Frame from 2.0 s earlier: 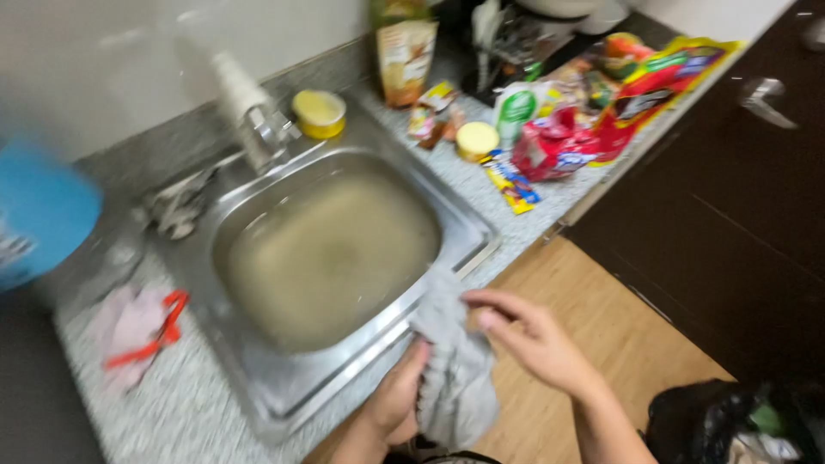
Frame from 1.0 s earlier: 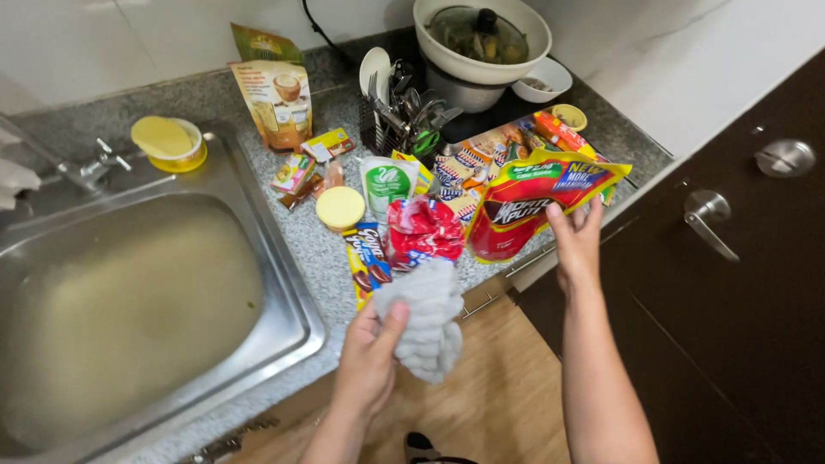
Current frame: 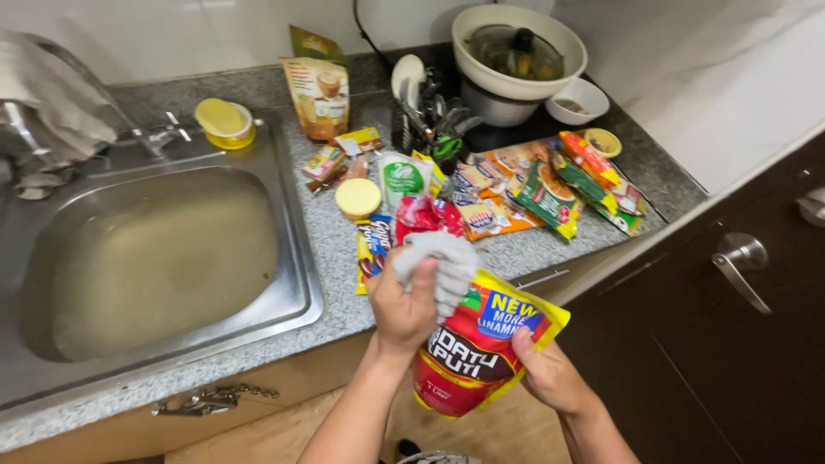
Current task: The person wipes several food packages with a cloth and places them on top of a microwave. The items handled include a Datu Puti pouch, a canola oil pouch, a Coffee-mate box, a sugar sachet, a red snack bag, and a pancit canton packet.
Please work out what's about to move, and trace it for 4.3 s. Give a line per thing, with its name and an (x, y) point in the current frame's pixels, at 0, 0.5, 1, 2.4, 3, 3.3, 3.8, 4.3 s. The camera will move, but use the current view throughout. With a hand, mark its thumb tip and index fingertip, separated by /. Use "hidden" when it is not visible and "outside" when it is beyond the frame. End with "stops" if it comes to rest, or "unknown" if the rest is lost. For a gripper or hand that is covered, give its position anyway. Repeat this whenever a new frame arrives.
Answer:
light gray cloth: (442, 268) (295, 274) (315, 276) (460, 249) (384, 299) (361, 338) (348, 331) (407, 338)
red and yellow Datu Puti pouch: (477, 348) (467, 299) (471, 324) (407, 221) (432, 236) (387, 281) (431, 333) (417, 275)
left hand: (432, 261)/(432, 248) (269, 285)/(290, 255) (290, 264)/(321, 285) (477, 284)/(460, 232) (456, 365)/(426, 307) (387, 321)/(388, 324) (392, 321)/(399, 314) (434, 411)/(411, 324)
right hand: (520, 327)/(484, 314) (545, 281)/(490, 250) (563, 298)/(499, 261) (484, 275)/(455, 239) (451, 261)/(432, 215) (388, 313)/(415, 236) (507, 277)/(450, 268) (490, 265)/(437, 253)

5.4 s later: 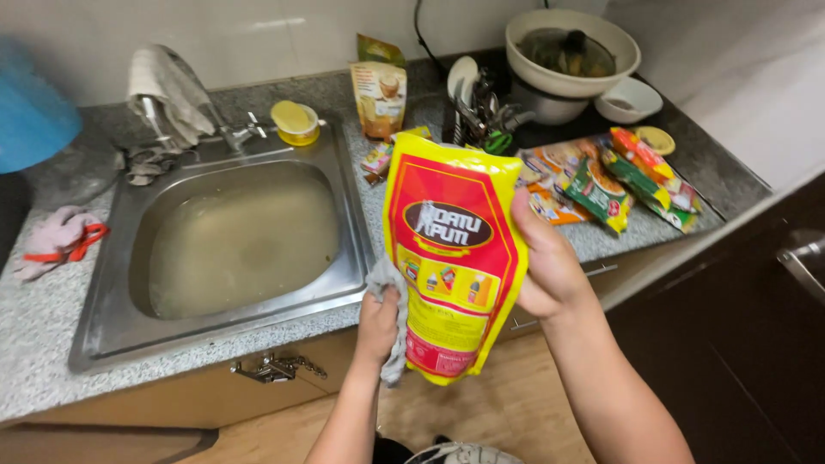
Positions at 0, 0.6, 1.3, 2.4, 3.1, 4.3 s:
light gray cloth: (389, 309) (303, 244) (345, 233) (320, 264) outside outside
red and yellow Datu Puti pouch: (449, 258) (340, 226) (395, 165) (288, 223) (269, 442) outside
left hand: (396, 284)/(403, 265) (286, 222)/(319, 226) (354, 257)/(327, 215) (332, 280)/(336, 265) outside outside
right hand: (523, 195)/(469, 194) (375, 182)/(372, 192) (380, 158)/(367, 184) (291, 157)/(269, 192) outside outside

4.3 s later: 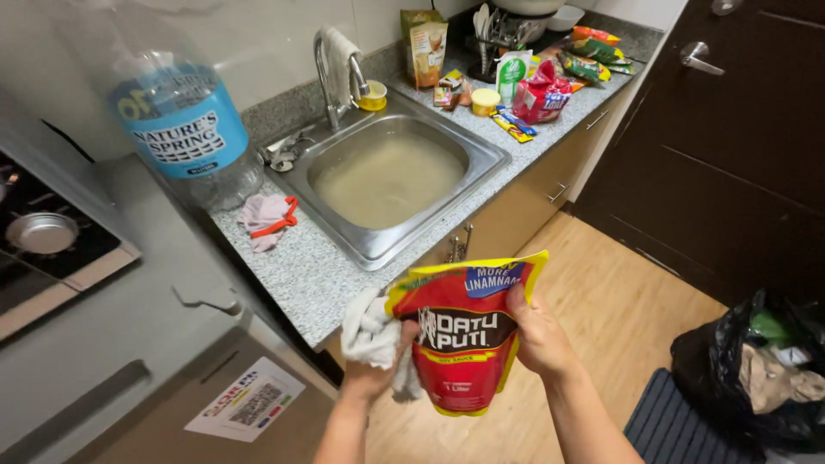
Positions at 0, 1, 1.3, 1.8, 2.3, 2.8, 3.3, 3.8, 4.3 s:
light gray cloth: (374, 338) outside outside outside outside outside outside (500, 351) (523, 239)
red and yellow Datu Puti pouch: (464, 333) (364, 393) (58, 377) outside outside outside outside hidden hidden
left hand: (415, 323)/(406, 303) outside outside outside outside outside outside (402, 344)/(407, 335) (472, 237)/(466, 233)
right hand: (518, 287)/(477, 284) (393, 437)/(397, 368) (162, 438)/(177, 347) outside outside outside (494, 437)/(482, 438) (612, 328)/(566, 303) (561, 208)/(528, 202)

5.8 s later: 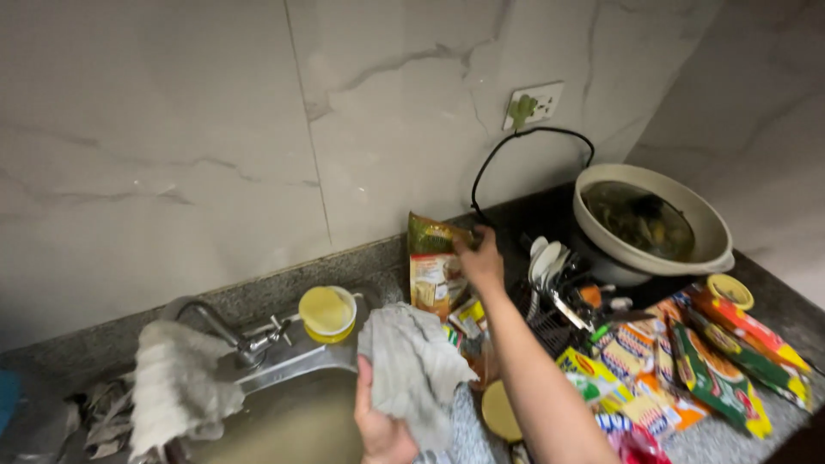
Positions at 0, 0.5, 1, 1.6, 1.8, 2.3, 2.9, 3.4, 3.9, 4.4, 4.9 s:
light gray cloth: (412, 367) (404, 317) (388, 329) outside outside outside outside hidden hidden outside hidden
green and yellow canola oil pouch: (436, 237) (441, 245) (515, 203) outside outside outside hidden hidden hidden hidden hidden
left hand: (356, 361)/(395, 329) (367, 322)/(392, 300) (354, 354)/(377, 317) outside outside outside outside unknown
right hand: (458, 238)/(481, 228) (458, 243)/(457, 241) (533, 182)/(531, 178) outside outside outside outside unknown

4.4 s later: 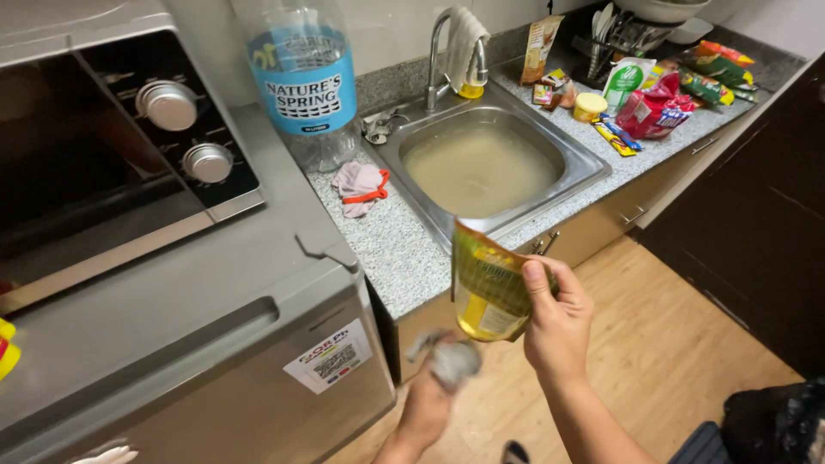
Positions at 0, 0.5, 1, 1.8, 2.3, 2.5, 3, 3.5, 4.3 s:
light gray cloth: (447, 358) (468, 411) (487, 460) (427, 391) (486, 324) (506, 346) (419, 325) (455, 348) (439, 401)
green and yellow canola oil pouch: (492, 286) (449, 345) (477, 405) (473, 367) (520, 337) (509, 308) (532, 336) (520, 411) (513, 431)
left hand: (465, 371)/(462, 343) (400, 359)/(449, 343) (446, 367)/(501, 385) (415, 346)/(440, 350) (484, 362)/(464, 278) (541, 381)/(525, 331) (438, 347)/(411, 303) (486, 364)/(472, 333) (475, 413)/(458, 386)
right hand: (532, 268)/(523, 263) (504, 331)/(494, 321) (533, 371)/(463, 282) (514, 315)/(473, 307) (561, 297)/(524, 277) (567, 307)/(530, 288) (593, 306)/(562, 289) (540, 362)/(520, 357) (550, 374)/(529, 379)

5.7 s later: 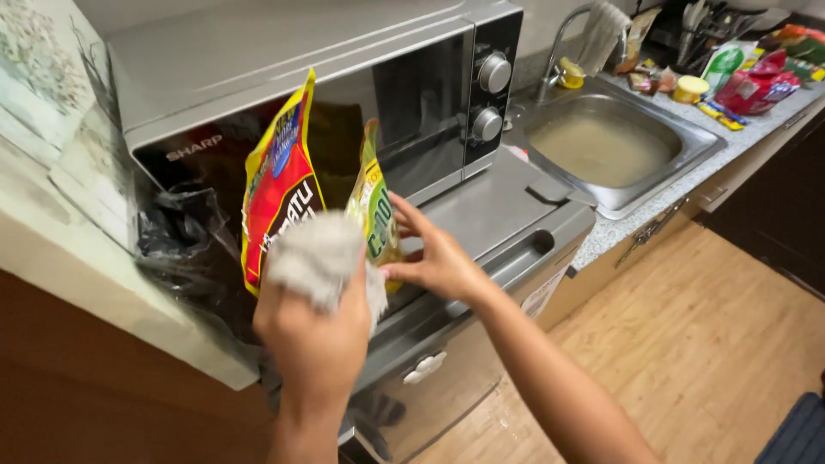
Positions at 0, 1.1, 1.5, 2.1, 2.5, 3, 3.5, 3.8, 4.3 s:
light gray cloth: (322, 264) (682, 292) (737, 249) (692, 152) (656, 137) (639, 130) (622, 128) (629, 113) (666, 52)
cream and brown Coffee-mate pouch: (637, 41) (637, 41) (637, 41) (637, 41) (637, 41) (637, 41) (637, 41) (625, 43) (713, 49)
left hand: (359, 248)/(341, 231) (641, 275)/(691, 273) (706, 237)/(734, 230) (689, 143)/(691, 135) (654, 117)/(653, 119) (633, 116)/(623, 122) (619, 121)/(612, 122) (633, 109)/(623, 108) (685, 57)/(669, 49)
right hand: (379, 279)/(387, 194) (706, 279)/(690, 263) (773, 252)/(750, 244) (745, 169)/(733, 161) (710, 137)/(711, 124) (645, 84)/(660, 72) (613, 50)/(634, 41) (605, 60)/(607, 61) (668, 75)/(660, 80)

